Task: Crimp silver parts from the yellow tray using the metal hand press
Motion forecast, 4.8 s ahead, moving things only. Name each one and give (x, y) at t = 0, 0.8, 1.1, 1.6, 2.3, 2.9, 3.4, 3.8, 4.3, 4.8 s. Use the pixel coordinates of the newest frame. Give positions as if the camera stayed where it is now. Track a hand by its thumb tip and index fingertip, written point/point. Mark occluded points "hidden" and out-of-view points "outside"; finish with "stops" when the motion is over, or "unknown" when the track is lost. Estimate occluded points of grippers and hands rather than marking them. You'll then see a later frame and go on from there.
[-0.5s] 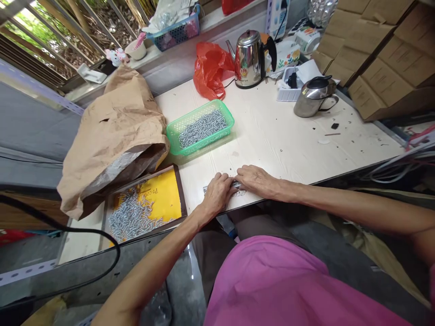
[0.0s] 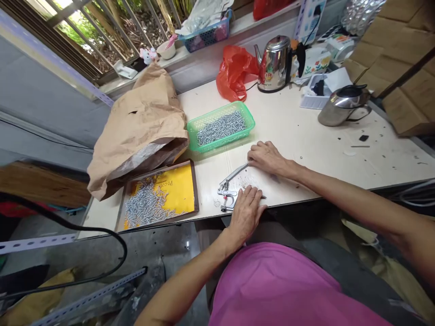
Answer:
metal hand press pliers: (233, 188) (217, 199) (217, 199) (217, 199) (217, 199) (237, 191) stops
left hand: (265, 207)/(264, 193) (164, 198)/(166, 198) (167, 199)/(169, 200) (177, 197)/(175, 198) (189, 201)/(187, 202) (227, 201)/(224, 206) (230, 205)/(222, 209) (232, 204)/(225, 208) (230, 204)/(222, 208) (232, 205)/(221, 210)
right hand: (248, 163)/(249, 163) (205, 145)/(203, 146) (212, 147)/(210, 143) (171, 195)/(173, 196) (190, 186)/(186, 189) (254, 196)/(253, 198) (257, 193)/(256, 199) (259, 193)/(256, 199) (259, 193)/(256, 199) (254, 195)/(247, 179)

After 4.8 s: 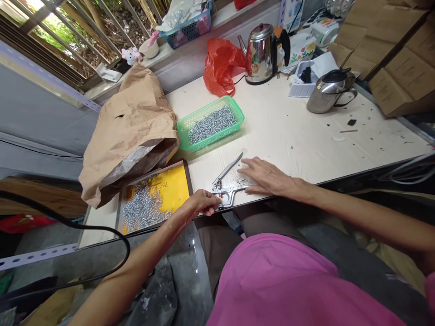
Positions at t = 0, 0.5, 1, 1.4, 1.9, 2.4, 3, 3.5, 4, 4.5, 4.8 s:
metal hand press pliers: (228, 186) (229, 186) (241, 182) (242, 180) (240, 180) (227, 185) (218, 194) (223, 191) (227, 186) stops
left hand: (227, 201)/(217, 207) (226, 201)/(216, 207) (242, 191)/(241, 174) (244, 189)/(242, 177) (244, 182)/(240, 175) (262, 200)/(259, 187) (241, 207)/(242, 198) (154, 196)/(157, 199) (201, 196)/(200, 199) (222, 199)/(218, 204) (224, 201)/(218, 206)
right hand: (247, 189)/(240, 175) (246, 189)/(241, 172) (247, 190)/(244, 175) (251, 184)/(247, 177) (247, 179)/(246, 174) (236, 160)/(237, 158) (200, 179)/(201, 183) (218, 153)/(213, 153) (242, 188)/(241, 186) (247, 193)/(244, 190) (246, 194)/(241, 187)

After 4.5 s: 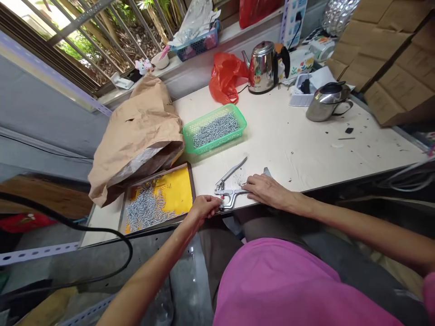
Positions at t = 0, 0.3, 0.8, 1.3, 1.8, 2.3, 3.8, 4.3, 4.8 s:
metal hand press pliers: (232, 188) (232, 188) (231, 188) (242, 184) (245, 181) (232, 186) (227, 189) (230, 188) (232, 189)
left hand: (224, 200)/(220, 206) (226, 202)/(221, 207) (227, 202)/(221, 207) (243, 195)/(243, 174) (249, 182)/(245, 184) (260, 199)/(262, 189) (203, 191)/(204, 194) (225, 198)/(220, 203) (227, 202)/(219, 209)
right hand: (249, 195)/(245, 192) (248, 196)/(243, 190) (247, 194)/(240, 173) (253, 194)/(248, 176) (250, 180)/(253, 182) (249, 163)/(251, 164) (241, 192)/(238, 188) (247, 192)/(248, 194) (248, 191)/(249, 195)

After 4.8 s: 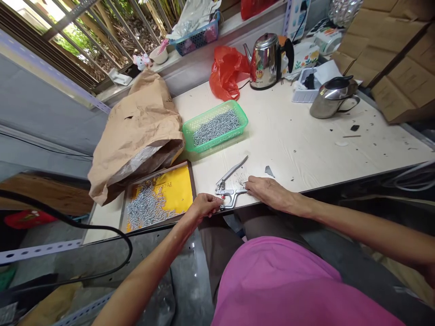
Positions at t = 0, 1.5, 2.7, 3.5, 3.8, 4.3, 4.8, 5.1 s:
metal hand press pliers: (232, 187) (245, 183) (229, 184) (226, 191) (226, 191) (231, 186) stops
left hand: (228, 201)/(220, 208) (246, 193)/(247, 175) (263, 198)/(261, 186) (157, 195)/(160, 196) (156, 193)/(159, 196) (223, 194)/(220, 199) (226, 199)/(222, 205) (225, 201)/(221, 207)
right hand: (249, 190)/(251, 194) (254, 194)/(247, 175) (237, 164)/(237, 165) (215, 196)/(215, 200) (221, 137)/(213, 126) (250, 193)/(247, 192) (251, 189)/(251, 187) (248, 194)/(235, 167)

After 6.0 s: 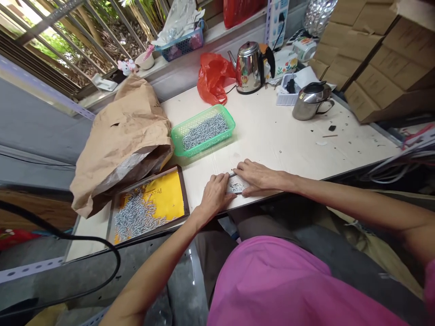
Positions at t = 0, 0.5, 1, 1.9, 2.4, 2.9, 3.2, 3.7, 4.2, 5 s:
metal hand press pliers: (232, 185) (234, 184) (223, 191) (219, 196) (219, 196) (223, 191) (224, 190) (224, 190) (224, 191) (237, 185)
left hand: (234, 193)/(232, 175) (236, 185)/(235, 185) (255, 206)/(253, 192) (191, 195)/(194, 188) (147, 198)/(150, 200) (204, 197)/(203, 199) (217, 201)/(215, 206) (220, 204)/(214, 211) (218, 203)/(211, 213) (241, 193)/(239, 183)
right hand: (244, 193)/(237, 177) (240, 182)/(242, 185) (237, 165)/(238, 166) (182, 142)/(176, 138) (230, 180)/(226, 180) (241, 195)/(243, 196) (243, 195)/(244, 196) (241, 198)/(236, 184) (240, 195)/(237, 178) (245, 190)/(243, 184)

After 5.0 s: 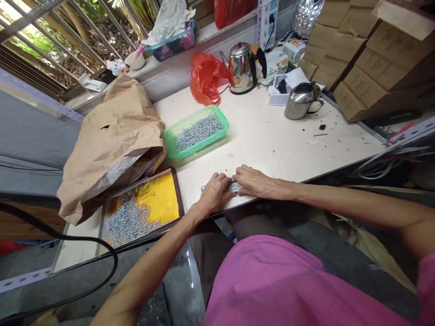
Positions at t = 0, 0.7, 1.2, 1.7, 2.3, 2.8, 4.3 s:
metal hand press pliers: (231, 187) (218, 195) (211, 199) (216, 195) (196, 204) (196, 204) (225, 185)
left hand: (235, 194)/(233, 184) (247, 203)/(245, 189) (245, 206)/(249, 196) (252, 193)/(260, 186) (162, 216)/(167, 209) (141, 213)/(148, 216) (224, 199)/(219, 208)
right hand: (239, 191)/(237, 185) (236, 177)/(236, 174) (211, 202)/(212, 203) (214, 196)/(216, 197) (217, 208)/(215, 212) (189, 168)/(188, 171) (246, 191)/(241, 181)

